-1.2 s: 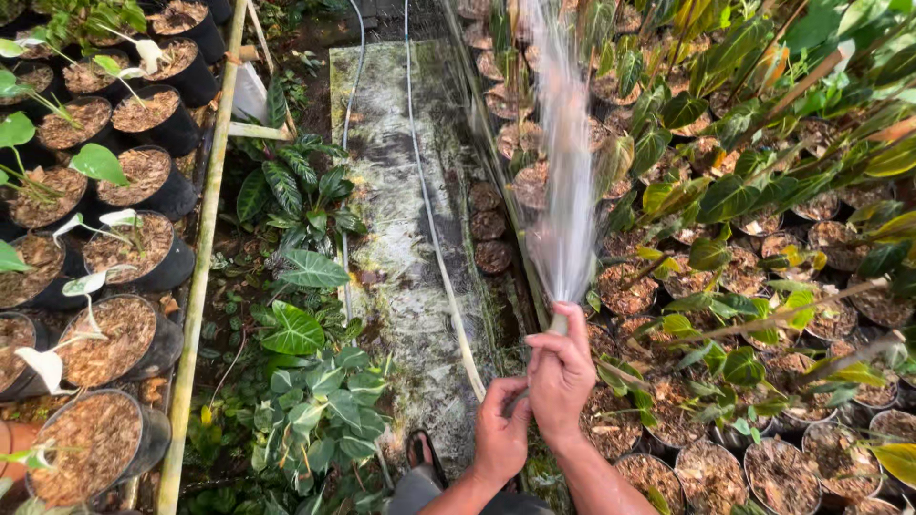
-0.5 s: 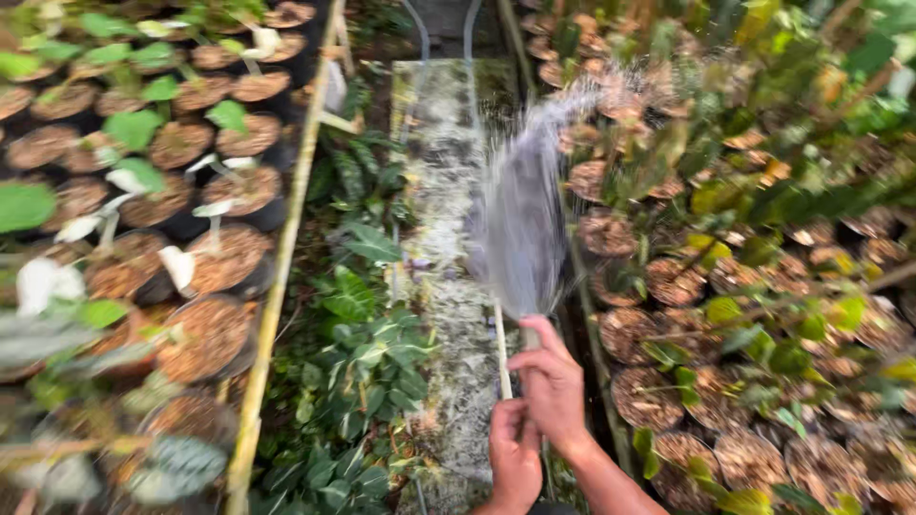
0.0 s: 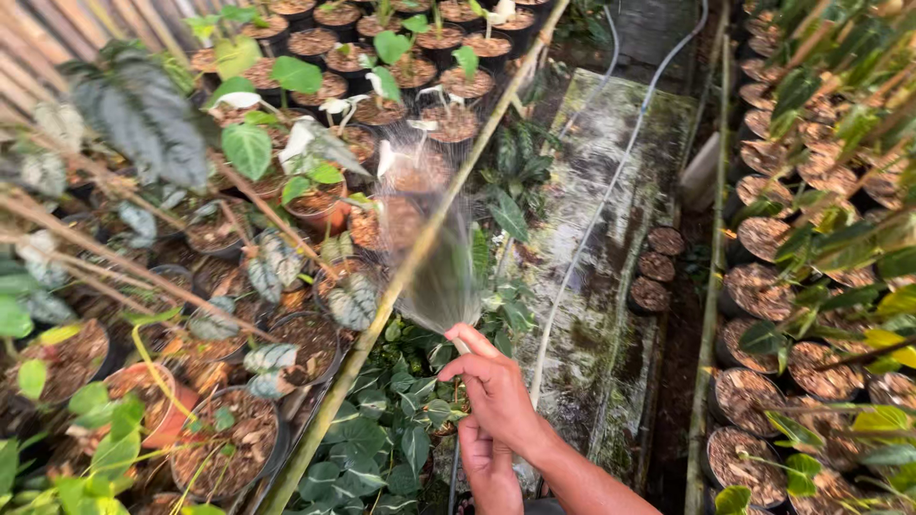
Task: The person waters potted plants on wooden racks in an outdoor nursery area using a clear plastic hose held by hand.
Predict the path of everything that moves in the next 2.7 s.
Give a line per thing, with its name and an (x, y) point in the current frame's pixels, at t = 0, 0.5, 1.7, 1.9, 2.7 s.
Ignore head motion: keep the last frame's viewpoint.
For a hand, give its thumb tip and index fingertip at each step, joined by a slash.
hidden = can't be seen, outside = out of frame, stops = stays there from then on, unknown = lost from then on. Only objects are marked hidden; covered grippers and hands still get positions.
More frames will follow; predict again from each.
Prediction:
clear plastic garden hose: (462, 345) (446, 341) (494, 291) (500, 287) (518, 287)
left hand: (503, 427)/(493, 413) (488, 417)/(479, 404) (528, 366)/(524, 361) (533, 363)/(529, 359) (542, 364)/(537, 358)
right hand: (471, 375)/(446, 375) (454, 371)/(429, 375) (504, 318)/(485, 324) (508, 315)/(492, 322) (525, 312)/(507, 318)

